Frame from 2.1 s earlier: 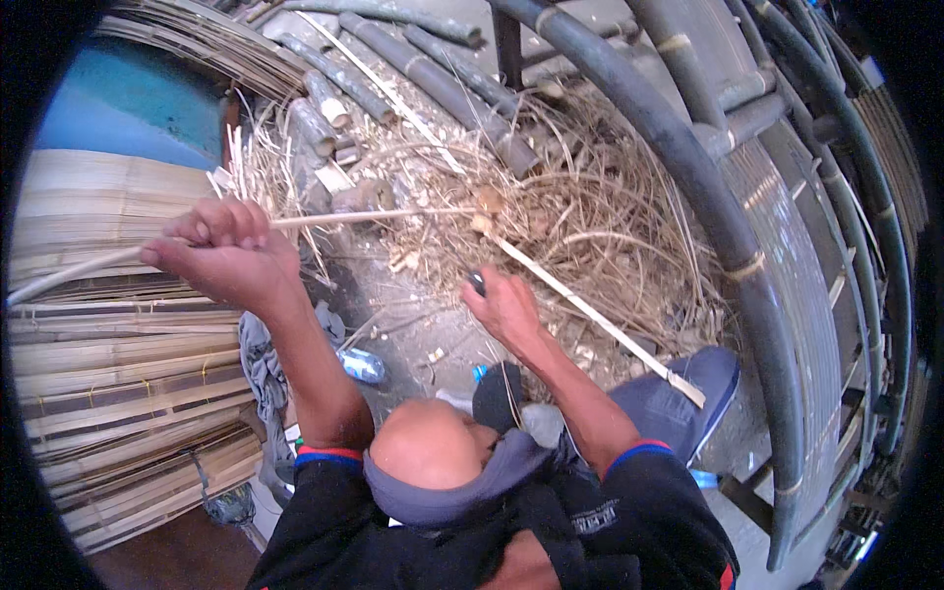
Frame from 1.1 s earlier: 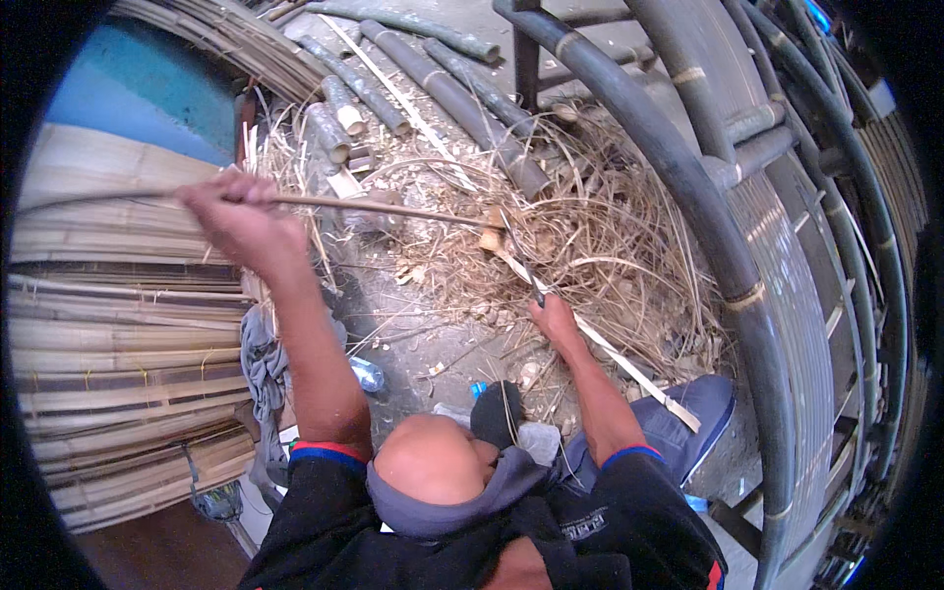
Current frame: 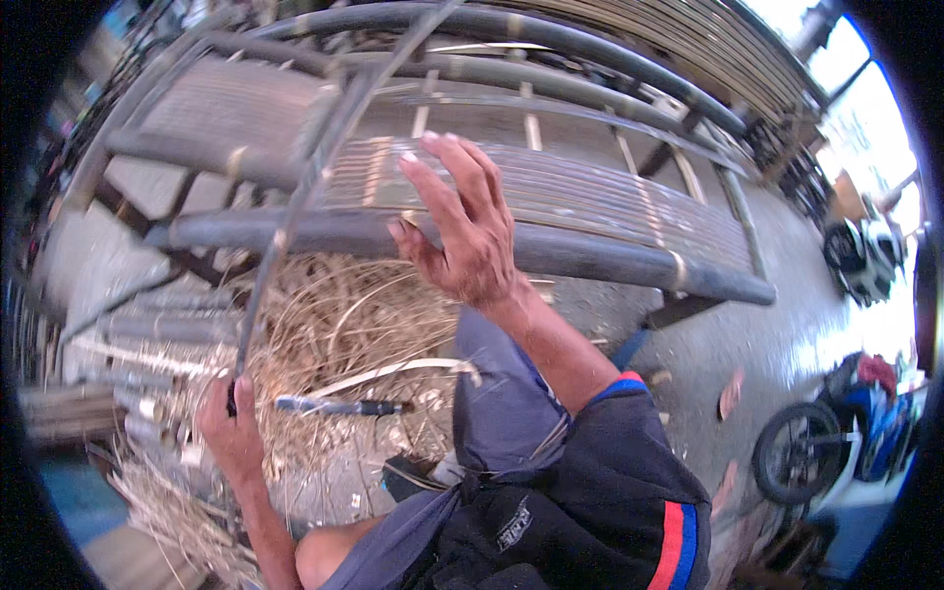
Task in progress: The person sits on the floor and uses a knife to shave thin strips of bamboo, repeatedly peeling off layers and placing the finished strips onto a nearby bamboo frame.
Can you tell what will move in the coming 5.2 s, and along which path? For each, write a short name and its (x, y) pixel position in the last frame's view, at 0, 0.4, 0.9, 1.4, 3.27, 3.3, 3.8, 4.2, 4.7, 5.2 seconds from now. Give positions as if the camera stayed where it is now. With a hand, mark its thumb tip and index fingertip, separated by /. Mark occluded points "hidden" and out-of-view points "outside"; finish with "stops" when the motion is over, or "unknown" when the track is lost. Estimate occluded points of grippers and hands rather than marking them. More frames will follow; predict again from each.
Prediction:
long bamboo strip: (302, 199) (498, 252) (576, 213) (582, 173) (557, 153) (557, 154) (558, 165) (583, 170) (582, 172) (555, 164)
left hand: (240, 379)/(236, 389) (361, 318)/(341, 322) (422, 212)/(396, 217) (437, 138)/(398, 153) (460, 151)/(434, 148) (462, 150)/(435, 145) (458, 132)/(454, 135) (481, 144)/(446, 150) (485, 151)/(451, 158) (490, 149)/(461, 151)
right hand: (398, 223)/(410, 168) (585, 197)/(591, 200) (701, 196)/(700, 211) (700, 190)/(699, 206) (680, 192)/(690, 191) (679, 192)/(689, 191) (704, 206)/(706, 195) (694, 195)/(705, 213) (692, 193)/(706, 198) (640, 178)/(648, 192)

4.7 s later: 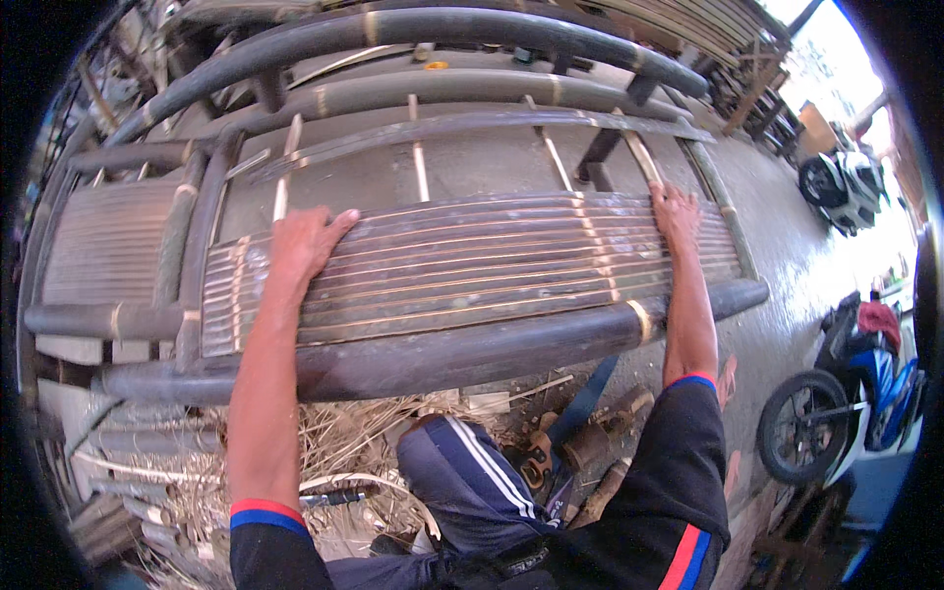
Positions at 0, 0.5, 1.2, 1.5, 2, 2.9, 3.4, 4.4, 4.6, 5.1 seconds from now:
long bamboo strip: (494, 199) (450, 202) (422, 206) (409, 208) (413, 209) (468, 187) (414, 197) (421, 205) (416, 207) (439, 203)
left hand: (355, 216)/(323, 232) (359, 213)/(332, 219) (269, 209)/(251, 207) (217, 253)/(213, 241) (219, 238)/(214, 234) (254, 242)/(246, 240) (248, 228)/(241, 232) (303, 246)/(290, 226) (301, 243)/(288, 226) (297, 238)/(284, 219)
right hand: (650, 183)/(668, 182) (576, 186)/(591, 197) (566, 182)/(587, 200) (571, 182)/(593, 199) (575, 185)/(592, 197) (568, 181)/(585, 190) (572, 182)/(591, 193) (598, 176)/(612, 186) stops

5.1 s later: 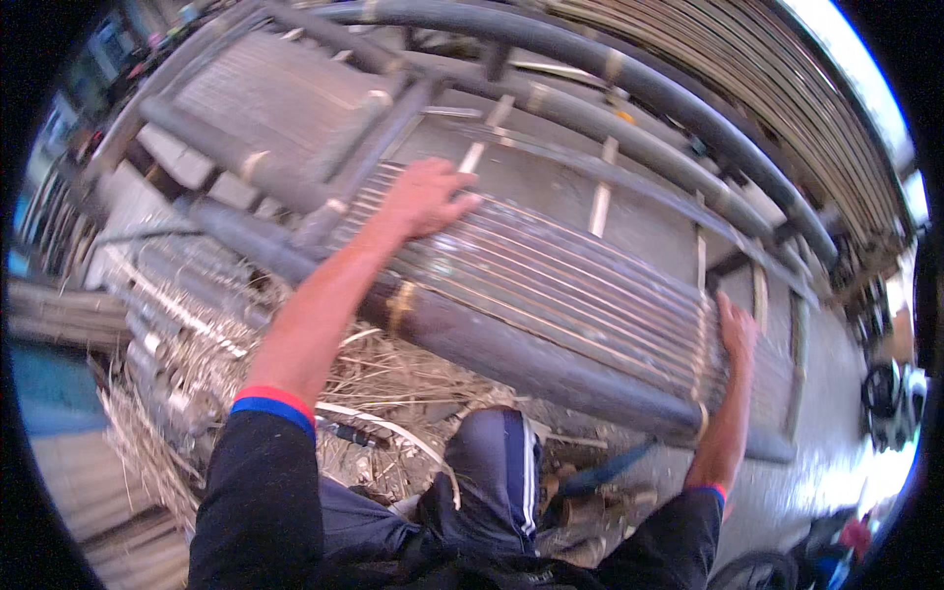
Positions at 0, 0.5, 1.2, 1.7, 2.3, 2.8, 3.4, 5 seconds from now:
long bamboo strip: (605, 245) (611, 251) (625, 254) stops
long bamboo strip with dark skin: (649, 189) (649, 189) (649, 189) (649, 189) (638, 188) (638, 203) (581, 128) hidden
left hand: (476, 202)/(469, 179) (528, 263)/(512, 204) (550, 282)/(536, 218) (561, 286)/(538, 217) (557, 287)/(535, 220) (556, 287)/(534, 221) (559, 287)/(551, 227) unknown
right hand: (725, 295)/(728, 309) (721, 297)/(722, 306) (631, 262)/(649, 249) (650, 244)/(666, 229) (660, 215)/(676, 200) (655, 220)/(672, 207) (582, 191)/(598, 140) (381, 424)/(402, 410)

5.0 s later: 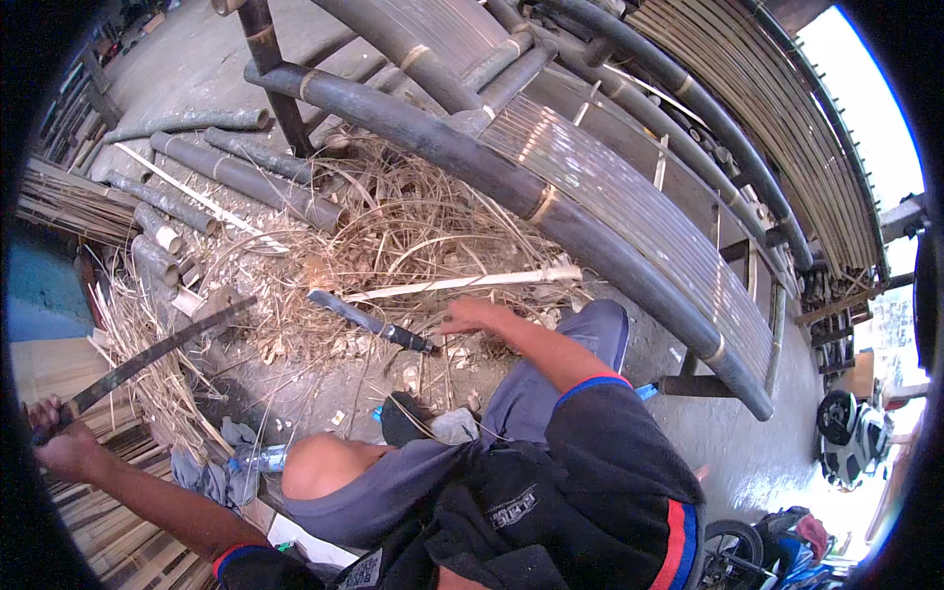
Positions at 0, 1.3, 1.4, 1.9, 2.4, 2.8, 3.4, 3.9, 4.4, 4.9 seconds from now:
long bamboo strip with dark skin: (52, 425) hidden hidden hidden hidden hidden (60, 430) (59, 400) (61, 386) (57, 374)
long knife with black handle: (372, 323) (206, 345) (173, 350) (174, 358) (192, 344) (212, 382) (267, 319) (280, 335) (318, 303) (359, 290)
right hand: (441, 332)/(457, 324) (290, 413)/(273, 376) (255, 426)/(239, 384) (234, 412)/(234, 390) (246, 397)/(250, 382) (258, 392)/(266, 376) (304, 365)/(314, 353) (307, 351)/(312, 340) (324, 330)/(333, 325) (369, 313)/(381, 314)

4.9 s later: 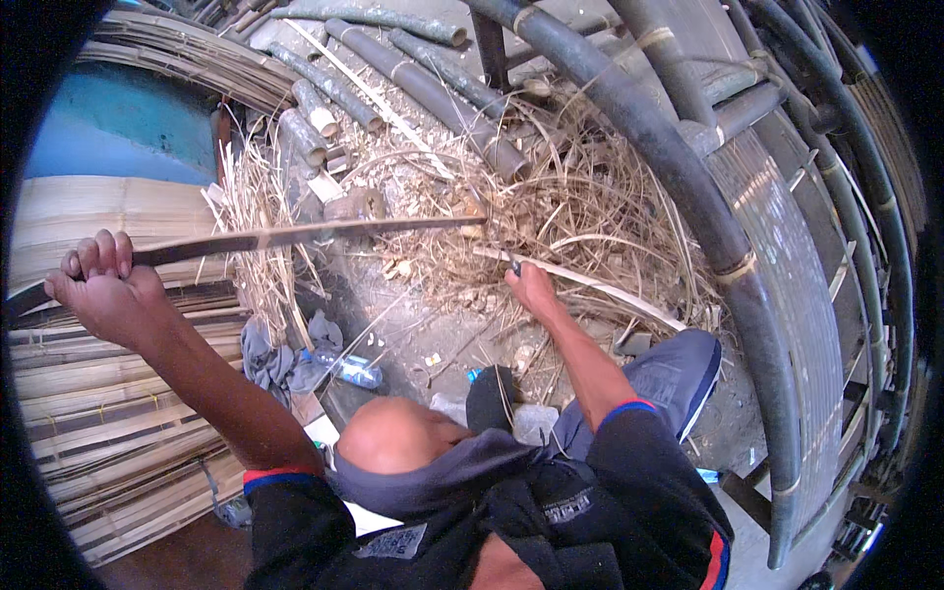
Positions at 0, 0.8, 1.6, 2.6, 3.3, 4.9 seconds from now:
long bamboo strip with dark skin: (125, 261) (88, 339) (111, 372) (144, 303) (186, 266) (132, 304)
long knife with black handle: (506, 248) (285, 268) (321, 278) (417, 235) (452, 216) (495, 261)
left hand: (49, 269)/(80, 264) (48, 373)/(91, 327) (66, 406)/(106, 381) (75, 342)/(135, 315) (140, 249)/(191, 279) (91, 286)/(118, 253)
right hand: (507, 276)/(519, 280) (353, 361)/(359, 326) (350, 329)/(360, 308) (439, 304)/(452, 297) (465, 275)/(477, 269) (516, 307)/(525, 318)

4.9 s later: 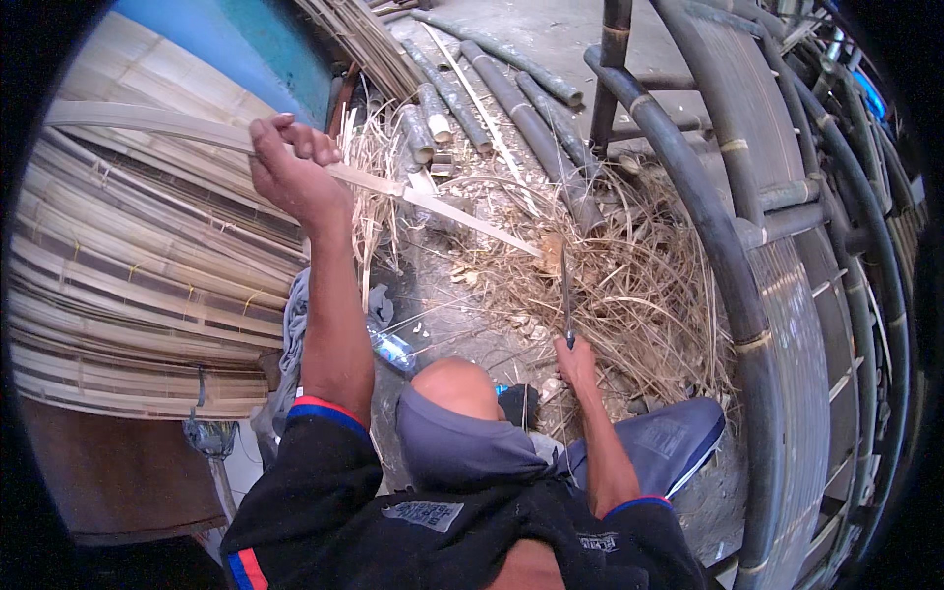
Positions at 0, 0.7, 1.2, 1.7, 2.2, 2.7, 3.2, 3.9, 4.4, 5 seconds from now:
long bamboo strip with dark skin: (295, 155) (396, 179) (635, 266) (672, 156) (369, 2) (316, 160) (289, 159) (310, 131) (316, 131) (320, 74)
long knife with black handle: (566, 292) (568, 214) (696, 173) (743, 174) (548, 239) (445, 200) (488, 241) (493, 245) (573, 286) (571, 273)
left hand: (270, 115)/(306, 110) (226, 175)/(269, 157) (404, 140)/(404, 157) (658, 179)/(628, 163) outside (266, 138)/(331, 157) (233, 142)/(295, 163) (212, 84)/(268, 99) (230, 72)/(270, 98) (249, 50)/(316, 28)
right hand: (570, 338)/(573, 351) (548, 300)/(555, 302) (653, 273)/(627, 248) (692, 268)/(696, 249) (546, 314)/(555, 308) (450, 275)/(462, 265) (481, 269)/(491, 275) (517, 291)/(525, 289) (563, 301)/(568, 306) (566, 315)/(571, 324)

